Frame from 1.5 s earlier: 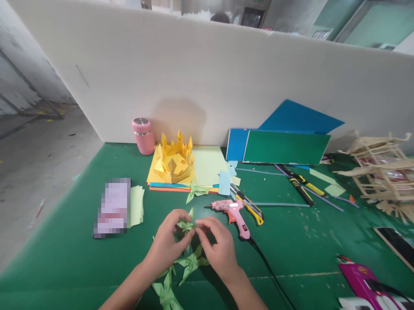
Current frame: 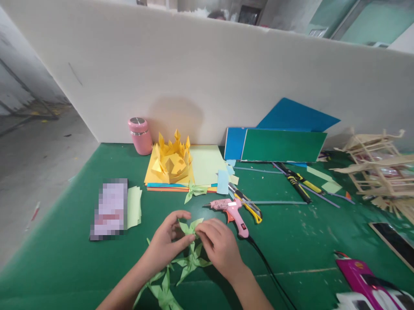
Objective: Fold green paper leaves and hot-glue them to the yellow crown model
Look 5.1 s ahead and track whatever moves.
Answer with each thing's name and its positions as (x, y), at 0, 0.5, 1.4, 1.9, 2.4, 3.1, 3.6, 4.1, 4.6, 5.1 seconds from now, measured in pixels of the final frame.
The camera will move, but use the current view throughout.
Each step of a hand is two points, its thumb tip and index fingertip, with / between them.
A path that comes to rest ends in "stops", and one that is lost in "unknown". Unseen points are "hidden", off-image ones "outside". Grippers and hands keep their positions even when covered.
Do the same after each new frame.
pink hot glue gun: (230, 208) (230, 208) (230, 208) (231, 207) (236, 202) (229, 221) (222, 225) (221, 227) (223, 228) (227, 227)
folded green paper leaf: (191, 229) (190, 230) (190, 229) (187, 230) (186, 224) stops
left hand: (192, 233)/(190, 220) (184, 233)/(193, 233) (191, 234)/(195, 231) (190, 235)/(188, 229) (190, 230)/(185, 219) (190, 228)/(182, 219) (189, 229)/(185, 218) (190, 230)/(186, 218) (190, 230)/(185, 219) (190, 230)/(182, 221)
right hand: (200, 229)/(194, 235) (200, 226)/(193, 229) (199, 228)/(191, 232) (233, 214)/(237, 217) (234, 221)/(232, 214) (217, 230)/(213, 232) (211, 234)/(209, 233) (210, 235)/(205, 227) (211, 234)/(210, 230) (214, 231)/(212, 228)

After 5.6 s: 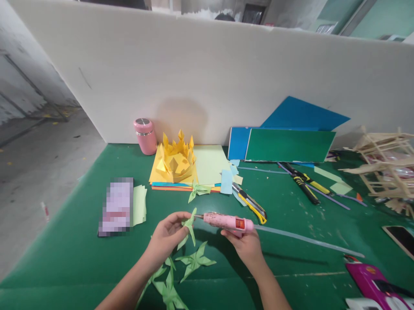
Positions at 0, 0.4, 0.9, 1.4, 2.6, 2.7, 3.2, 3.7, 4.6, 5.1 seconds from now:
pink hot glue gun: (233, 225) (235, 222) (240, 204) (232, 207) stops
folded green paper leaf: (190, 224) (190, 225) (190, 223) (189, 222) (188, 229) (188, 229) (187, 234) (188, 236) (192, 235) (194, 237)
left hand: (194, 230)/(191, 218) (195, 230)/(193, 220) (195, 229)/(190, 218) (194, 227)/(189, 218) (190, 235)/(194, 227) (189, 236)/(194, 228) (188, 241)/(196, 234) (188, 243)/(198, 231) (189, 239)/(194, 233) (197, 244)/(195, 239)
right hand: (218, 228)/(214, 222) (220, 227)/(215, 220) (232, 213)/(237, 210) (236, 210)/(240, 212) (202, 228)/(193, 227) (202, 229)/(193, 230) (198, 234)/(195, 236) (199, 236)/(197, 241) (209, 227)/(200, 227) (202, 233)/(199, 231)

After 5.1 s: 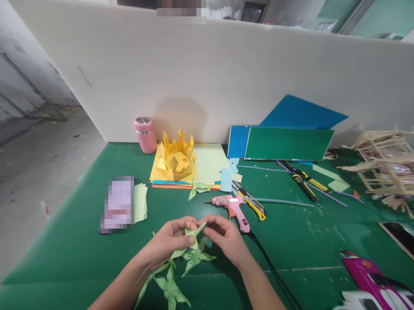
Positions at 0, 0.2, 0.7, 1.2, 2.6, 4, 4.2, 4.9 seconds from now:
left hand: (197, 239)/(195, 235) (197, 235)/(195, 234) (198, 235)/(192, 234) (201, 230)/(194, 223) (196, 236)/(196, 226) (199, 230)/(194, 214) stops
right hand: (201, 229)/(199, 227) (198, 232)/(199, 229) (198, 233)/(201, 230) (199, 230)/(203, 216) (199, 229)/(192, 232) (203, 223)/(199, 230) stops

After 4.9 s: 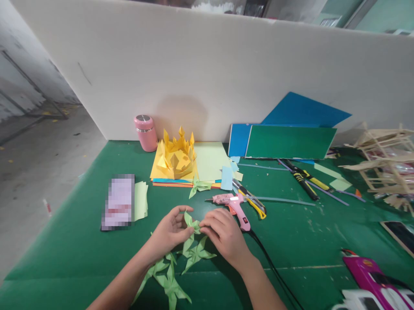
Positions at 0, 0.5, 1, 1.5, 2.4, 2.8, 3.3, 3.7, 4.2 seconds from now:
folded green paper leaf: (192, 226) (193, 227) (193, 226) (193, 226) (207, 180) (225, 187) (217, 172) (228, 171) (205, 185)
folded green paper leaf: (196, 254) (196, 254) (196, 254) (196, 254) (196, 254) (198, 251) (193, 233) (191, 230) (187, 223)
left hand: (199, 229)/(193, 212) (201, 234)/(196, 216) (199, 230)/(194, 213) (198, 228)/(193, 213) (197, 232)/(195, 223) (194, 260)/(208, 235) (191, 239)/(199, 221) (192, 236)/(197, 218) (192, 224)/(189, 206)
right hand: (202, 225)/(200, 230) (202, 228)/(199, 237) (202, 225)/(202, 230) (206, 223)/(202, 229) (217, 177)/(210, 175) (236, 185)/(225, 181) (226, 164)/(218, 169) (232, 149)/(233, 168) (229, 166)/(222, 162)

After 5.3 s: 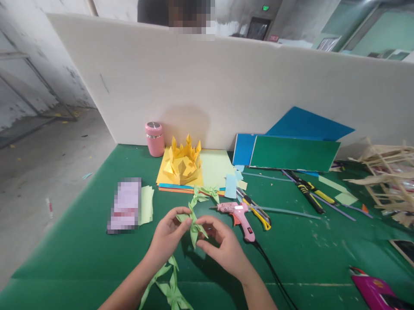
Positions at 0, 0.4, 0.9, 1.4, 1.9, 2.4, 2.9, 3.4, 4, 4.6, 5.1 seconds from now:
pink hot glue gun: (237, 213) (237, 213) (238, 209) (242, 210) (233, 217) (229, 222) stops
left hand: (193, 218)/(190, 215) (200, 233)/(197, 223) (201, 227)/(192, 218) (196, 222)/(187, 215) (198, 224)/(191, 213) (198, 226)/(192, 214) (197, 226)/(192, 214) (197, 227)/(193, 215) (197, 230)/(194, 216) (197, 230)/(194, 216) (196, 226)/(192, 213)
right hand: (196, 242)/(196, 225) (205, 230)/(203, 230) (243, 212)/(248, 216) (241, 226)/(240, 217) (227, 226)/(221, 233) (224, 231)/(221, 243) (222, 230)/(220, 239) (223, 228)/(219, 235) (223, 227)/(221, 232) (224, 226)/(222, 236) (223, 230)/(216, 231)

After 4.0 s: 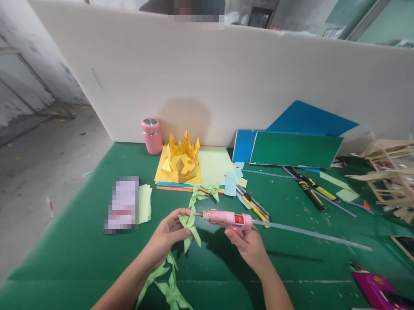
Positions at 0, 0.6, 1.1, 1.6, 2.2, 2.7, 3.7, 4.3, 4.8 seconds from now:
pink hot glue gun: (232, 220) (232, 221) (231, 223) (234, 219) (207, 214) (203, 217) (204, 221) (204, 220) (207, 224)
folded green paper leaf: (190, 226) (189, 225) (188, 223) (186, 221) (201, 239) (197, 235) (207, 251) stops
left hand: (195, 230)/(192, 215) (195, 230)/(192, 216) (194, 226)/(190, 213) (193, 225)/(188, 209) (207, 245)/(208, 241) (203, 236)/(204, 233) (212, 252)/(214, 251) (214, 250)/(217, 243) (216, 253)/(215, 246)
right hand: (222, 227)/(219, 232) (223, 227)/(221, 236) (222, 230)/(215, 231) (229, 228)/(219, 234) (213, 224)/(211, 212) (229, 221)/(224, 204) (238, 223)/(236, 225) (236, 217)/(231, 221) (220, 225)/(214, 216)

